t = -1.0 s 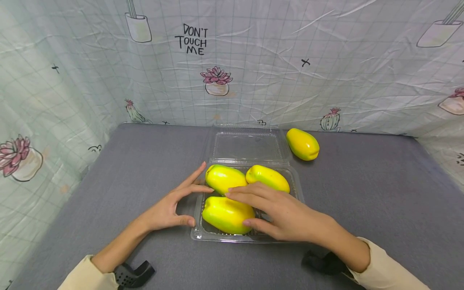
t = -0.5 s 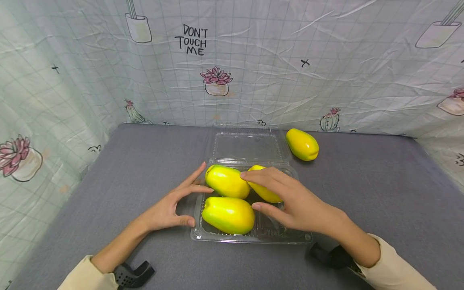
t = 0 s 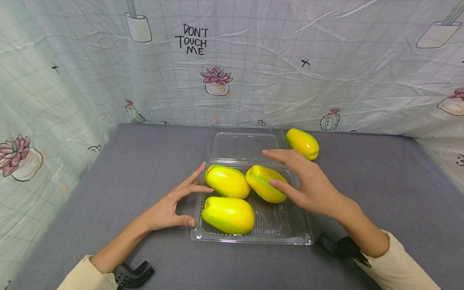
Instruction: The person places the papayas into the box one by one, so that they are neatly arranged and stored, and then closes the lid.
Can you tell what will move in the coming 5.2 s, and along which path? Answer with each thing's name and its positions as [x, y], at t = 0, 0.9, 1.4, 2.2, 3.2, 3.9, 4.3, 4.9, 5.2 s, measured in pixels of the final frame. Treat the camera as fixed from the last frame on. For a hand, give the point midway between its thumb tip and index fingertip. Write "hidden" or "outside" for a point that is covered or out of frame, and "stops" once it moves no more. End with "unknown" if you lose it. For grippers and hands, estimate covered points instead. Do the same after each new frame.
right hand: [265, 169] [290, 146] [299, 137] [302, 136] [302, 142] [303, 142] [303, 140] stops

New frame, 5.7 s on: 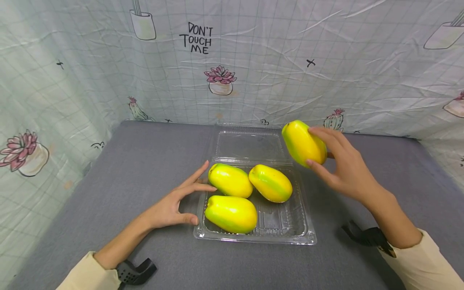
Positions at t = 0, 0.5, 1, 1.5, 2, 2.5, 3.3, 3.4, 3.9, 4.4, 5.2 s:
yellow-green papaya: [304, 144] [298, 159] [288, 180] [282, 198] [278, 210] [277, 213] stops
right hand: [307, 148] [306, 165] [297, 187] [290, 203] [285, 214] [283, 215] [281, 216] [281, 216] [284, 214] [296, 176] [294, 143]

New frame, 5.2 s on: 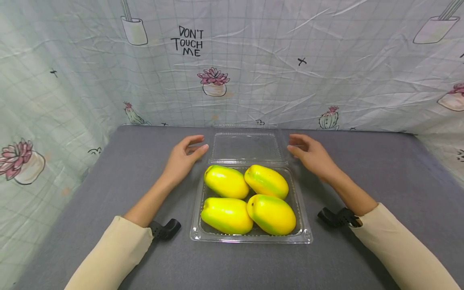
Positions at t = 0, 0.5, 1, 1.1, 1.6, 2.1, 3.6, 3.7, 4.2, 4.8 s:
clear plastic clamshell box: [249, 186] [250, 187] [250, 185] [250, 184] [251, 174] [252, 171] [253, 171] [253, 171] [255, 175] [255, 179]
left hand: [204, 142] [207, 141] [208, 136] [207, 135] [203, 129] [201, 129] [196, 131] [196, 132] [198, 141] [194, 155]
right hand: [288, 142] [285, 145] [288, 140] [289, 138] [294, 131] [302, 131] [309, 139] [310, 141] [310, 150] [314, 162]

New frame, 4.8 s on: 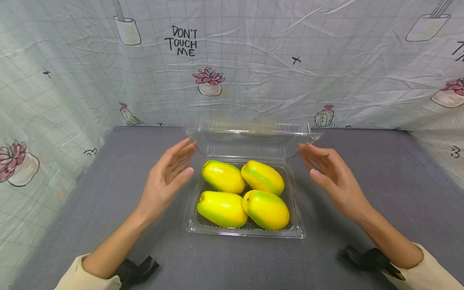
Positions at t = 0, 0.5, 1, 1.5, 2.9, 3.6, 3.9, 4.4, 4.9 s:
clear plastic clamshell box: [248, 179] [248, 184] [248, 189] [249, 191] stops
left hand: [188, 155] [188, 168] [188, 177] [186, 185] [192, 202] [195, 204] [194, 206] [194, 208] [195, 210]
right hand: [308, 162] [311, 170] [315, 177] [314, 182] [302, 208] [300, 209] stops

